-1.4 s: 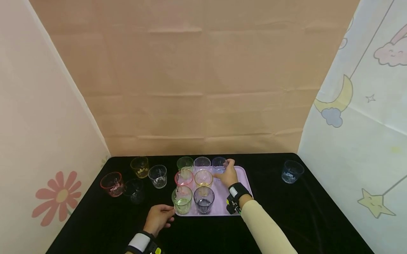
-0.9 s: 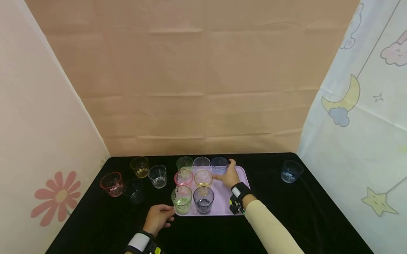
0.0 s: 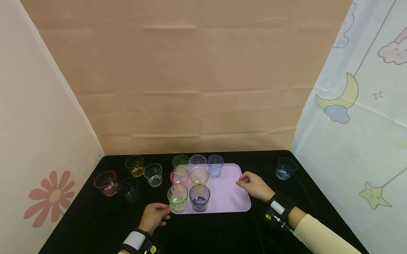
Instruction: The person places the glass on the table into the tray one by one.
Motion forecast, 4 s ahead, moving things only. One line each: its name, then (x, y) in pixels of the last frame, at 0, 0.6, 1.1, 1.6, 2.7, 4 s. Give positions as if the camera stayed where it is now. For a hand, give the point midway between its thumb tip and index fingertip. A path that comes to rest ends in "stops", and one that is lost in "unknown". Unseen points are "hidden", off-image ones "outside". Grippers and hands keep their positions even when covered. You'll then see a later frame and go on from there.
left hand: (171, 213) (171, 212) (171, 212) (172, 211) (125, 190) (132, 188)
right hand: (242, 185) (254, 209) (255, 212) stops

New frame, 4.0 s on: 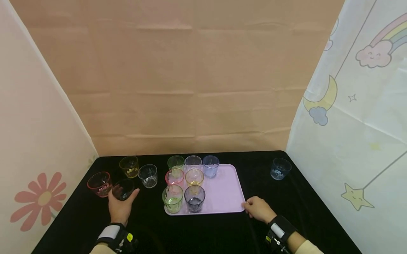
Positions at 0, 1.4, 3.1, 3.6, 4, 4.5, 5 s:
smoky gray glass: (123, 191) (153, 218) (203, 238) (203, 237) (203, 237) (209, 231) (217, 221)
left hand: (126, 189) (162, 218) unknown
right hand: (250, 213) (249, 211) (214, 224) (212, 236) (208, 238) (213, 232) (220, 223)

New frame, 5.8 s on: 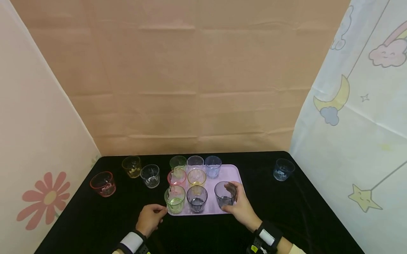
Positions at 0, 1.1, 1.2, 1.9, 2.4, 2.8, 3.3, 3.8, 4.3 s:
smoky gray glass: (225, 195) (216, 185) (216, 184) (215, 181) stops
right hand: (229, 198) (220, 188) (220, 188) (219, 185) (220, 184) (220, 184) (224, 185) (243, 189) (252, 208)

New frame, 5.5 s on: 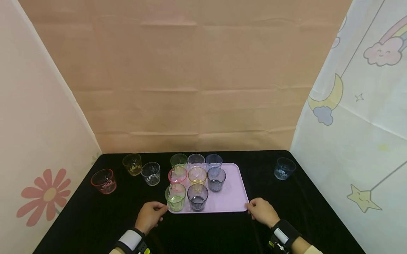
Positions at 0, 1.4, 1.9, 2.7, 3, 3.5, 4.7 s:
clear glass: (151, 174) (151, 174) (151, 173) (151, 174) (151, 175) (150, 179) (144, 201)
left hand: (168, 212) (148, 173) (151, 172) (152, 174) (152, 175) (151, 178) (147, 201)

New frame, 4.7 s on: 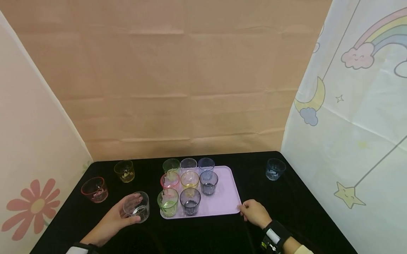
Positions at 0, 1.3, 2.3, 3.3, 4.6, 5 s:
clear glass: (136, 207) (182, 240) (208, 240) (205, 239) (216, 222) (219, 212)
left hand: (140, 207) (183, 242) (207, 246) (199, 245) (164, 222) (161, 216)
right hand: (245, 214) (245, 214) (223, 217) (214, 233) (219, 222) (222, 214)

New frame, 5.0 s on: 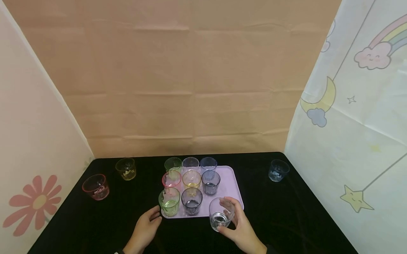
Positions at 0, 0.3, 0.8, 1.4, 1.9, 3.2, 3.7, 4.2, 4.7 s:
clear glass: (221, 214) (222, 207) (220, 201) (216, 201) (214, 201) stops
right hand: (224, 215) (225, 207) (223, 202) (219, 202) (217, 203) (243, 206) (247, 214) stops

